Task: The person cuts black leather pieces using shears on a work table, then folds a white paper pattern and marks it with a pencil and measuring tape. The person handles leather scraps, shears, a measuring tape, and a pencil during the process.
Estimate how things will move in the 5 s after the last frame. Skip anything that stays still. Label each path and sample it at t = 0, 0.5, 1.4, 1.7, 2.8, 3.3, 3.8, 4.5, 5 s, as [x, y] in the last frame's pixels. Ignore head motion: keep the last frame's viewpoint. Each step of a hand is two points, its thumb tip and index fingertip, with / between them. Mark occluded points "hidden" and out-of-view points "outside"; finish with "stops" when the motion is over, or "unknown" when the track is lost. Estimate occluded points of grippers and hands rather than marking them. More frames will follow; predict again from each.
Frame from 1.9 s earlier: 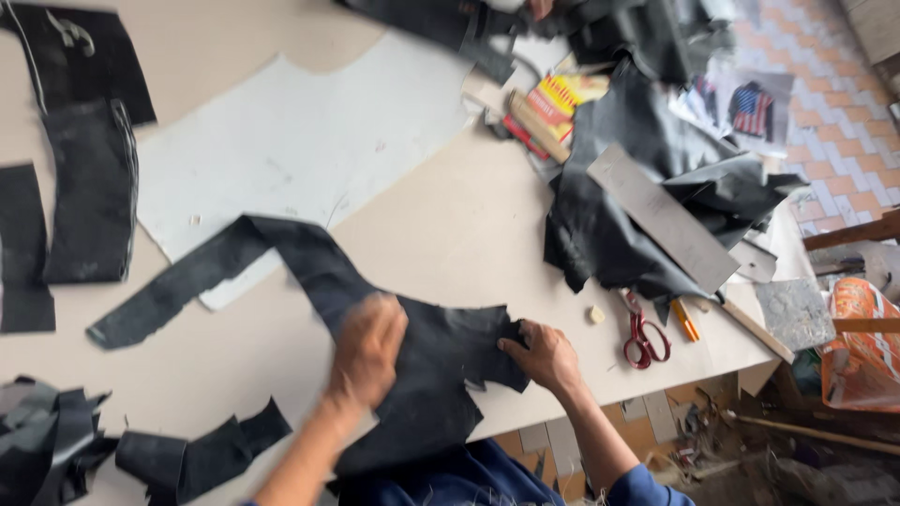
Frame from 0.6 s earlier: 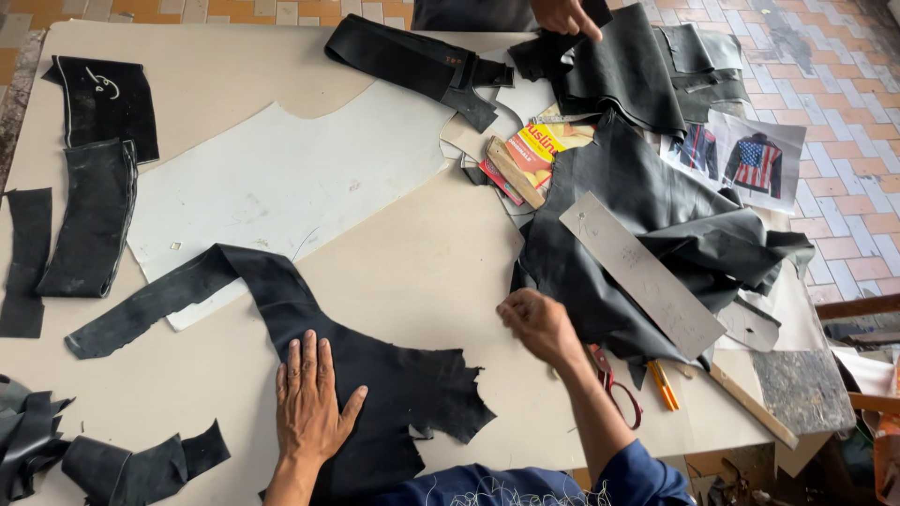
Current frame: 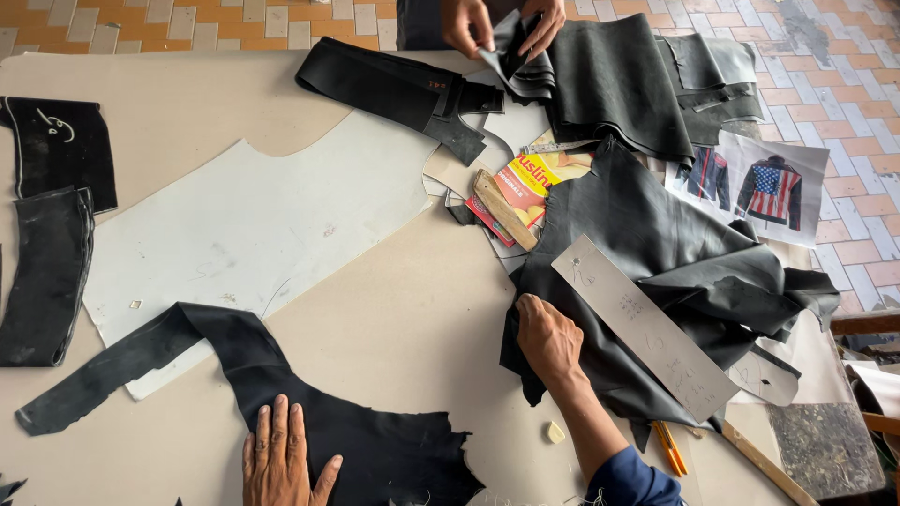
left hand: [336, 457]/[292, 406] [333, 446]/[287, 397] [333, 446]/[289, 394] [336, 452]/[294, 404] [331, 449]/[289, 399] [328, 447]/[284, 399] [333, 456]/[290, 409] [309, 456]/[296, 434] [331, 473]/[295, 424]
right hand: [522, 307]/[524, 305] [522, 296]/[522, 293] [528, 302]/[531, 298] [526, 302]/[527, 298] [523, 304]/[526, 298] [521, 309]/[521, 305] [429, 138]/[440, 108] [338, 40]/[339, 21] outside

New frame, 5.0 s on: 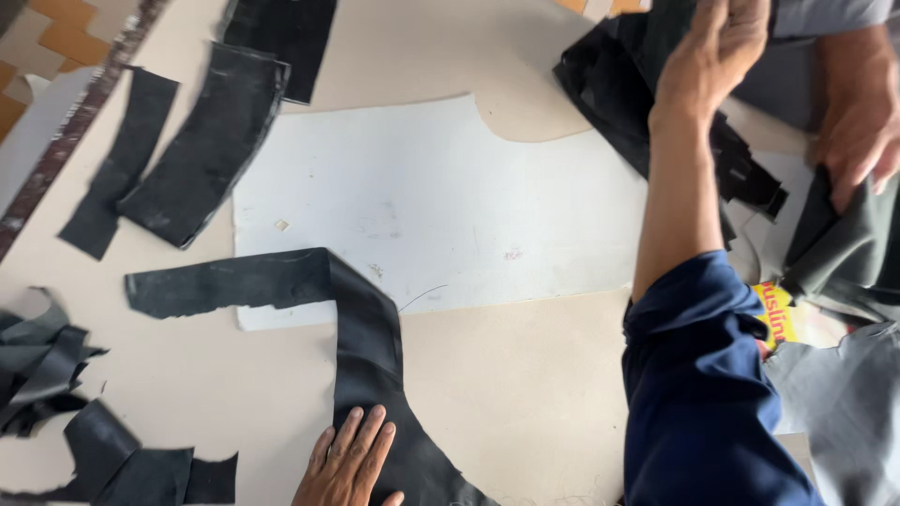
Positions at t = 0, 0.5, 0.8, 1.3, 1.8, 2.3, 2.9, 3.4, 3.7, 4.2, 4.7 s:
curved dark leather template panel: [672, 31] [606, 343] outside outside [525, 505] [522, 501] [480, 448] stops
left hand: [400, 481]/[389, 416] [461, 477]/[430, 396] outside [474, 472]/[473, 437] outside/[464, 486] outside/[465, 485] outside outside outside stops

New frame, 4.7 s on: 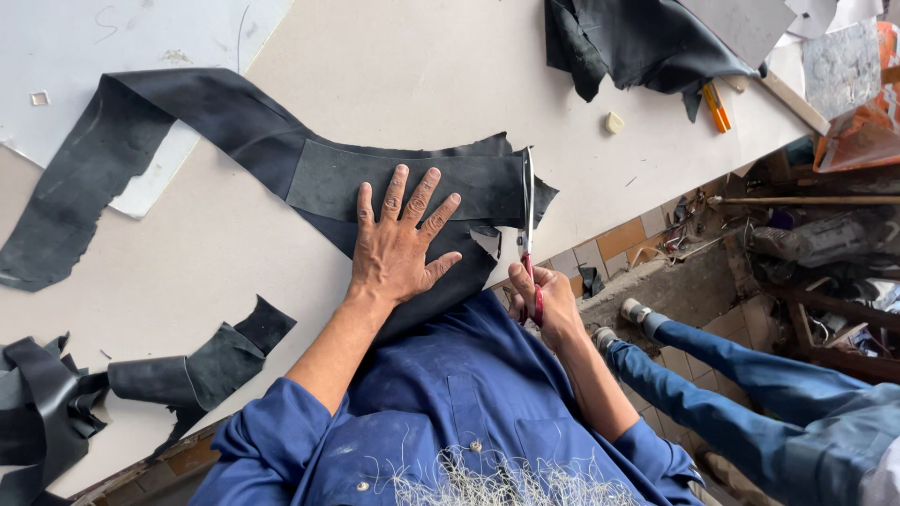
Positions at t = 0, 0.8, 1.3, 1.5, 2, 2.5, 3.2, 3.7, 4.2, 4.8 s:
red-handled shears: [527, 250] [584, 197] [531, 191] [525, 191] [492, 180] [474, 177] [407, 175] [377, 179] [349, 184] [336, 173]
left hand: [460, 254]/[457, 193] [352, 234]/[286, 211] [375, 233]/[305, 207] [375, 232]/[304, 207] [377, 232]/[303, 209] [379, 237]/[304, 209] stops
right hand: [511, 261]/[512, 287] [617, 214]/[642, 231] [546, 224]/[585, 213] [536, 230]/[581, 217] [504, 223]/[554, 206] [479, 225]/[526, 201] [415, 224]/[467, 205] [375, 226]/[426, 211] [332, 225]/[388, 222] [340, 190]/[388, 205]

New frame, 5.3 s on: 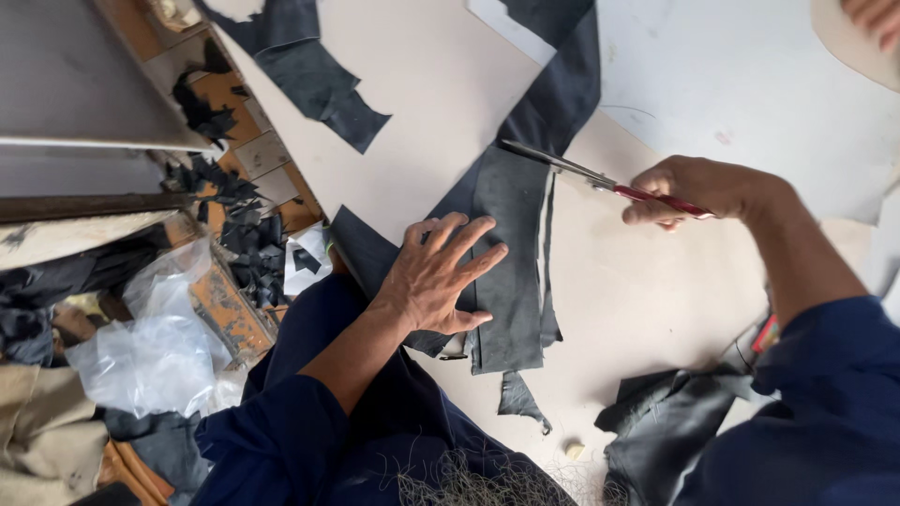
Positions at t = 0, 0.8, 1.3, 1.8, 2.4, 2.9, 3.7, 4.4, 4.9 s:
large irregular black leather piece: [394, 267] [394, 267] [394, 267] [401, 244] [406, 241] [401, 233] [413, 221] [429, 233] [389, 207]
red-handled shears: [607, 183] [595, 176] [520, 413] [464, 398] [467, 375] [463, 331] [473, 265] [485, 229] [614, 269]
left hand: [485, 317]/[501, 246] [480, 319]/[499, 248] [487, 295]/[505, 232] [439, 332]/[452, 314] [440, 316]/[443, 313] [436, 315]/[440, 310] [434, 308]/[437, 304] [431, 322]/[433, 318] [446, 228]/[440, 220]
right hand: [619, 218]/[657, 225] [599, 231]/[652, 222] [533, 462]/[516, 459] [461, 442]/[454, 444] [451, 413]/[458, 428] [451, 367]/[453, 389] [460, 291]/[460, 327] [474, 242]/[464, 281] [551, 290]/[578, 284]

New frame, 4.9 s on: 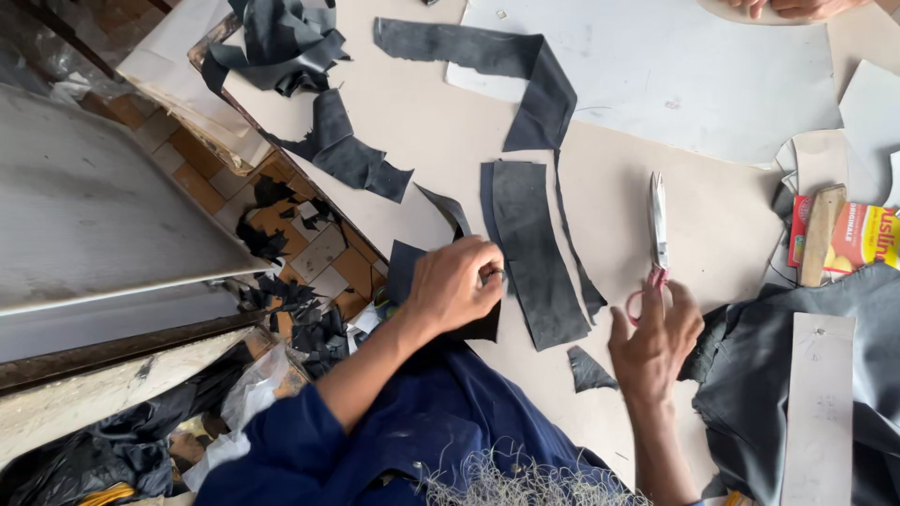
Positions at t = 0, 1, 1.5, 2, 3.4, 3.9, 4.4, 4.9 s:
large irregular black leather piece: [443, 281] [493, 310] stops
curved dark leather template panel: [534, 256] [565, 263] [590, 251] [599, 197] outside outside hidden hidden
red-handled shears: [658, 264] [680, 276] stops
stack of curved black leather panels: hidden outside outside outside outside outside [823, 36] hidden
curved black leather panel: [489, 204] [532, 227] [544, 236] [552, 208] outside outside hidden hidden
long black leather strip: [523, 59] [523, 59] [523, 59] [523, 59] [523, 59] [523, 59] [523, 59] [549, 109]
left hand: [500, 277]/[492, 273] outside outside outside outside outside [718, 7]/outside [531, 120]/[554, 74]
right hand: [611, 302]/[633, 288] [569, 347]/[584, 349] [597, 331]/[620, 306] [620, 285]/[643, 257] [517, 82]/[530, 81] [572, 344]/[585, 342] [551, 356]/[567, 351] [551, 297]/[586, 299]

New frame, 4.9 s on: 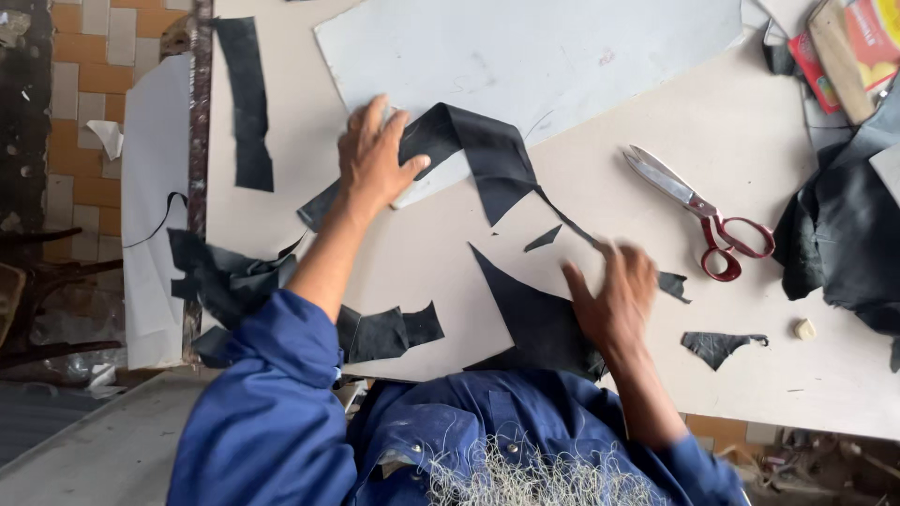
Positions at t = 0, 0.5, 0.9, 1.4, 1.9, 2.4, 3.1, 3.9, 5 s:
red-handled shears: [703, 211] [703, 211] [702, 224] [719, 209] [803, 274] [702, 282] [565, 292] [603, 287] [473, 288]
long black leather strip: [433, 134] [479, 210] [474, 216] [452, 231] [439, 234] [430, 230] [437, 220] [456, 219] [518, 220]
left hand: [425, 157]/[408, 113] [413, 205]/[416, 205] [404, 238]/[421, 220] [538, 252]/[547, 249] [538, 255]/[555, 220] [517, 258]/[564, 205] [524, 240]/[527, 231] [559, 246]/[563, 247] [441, 240]/[443, 237]
right hand: [566, 270]/[595, 247] [614, 210]/[617, 184] [724, 251]/[726, 239] [739, 248]/[750, 226] [775, 307]/[781, 305] [797, 425]/[793, 415] [556, 312]/[565, 347] [611, 298]/[600, 324] [482, 306]/[478, 338]

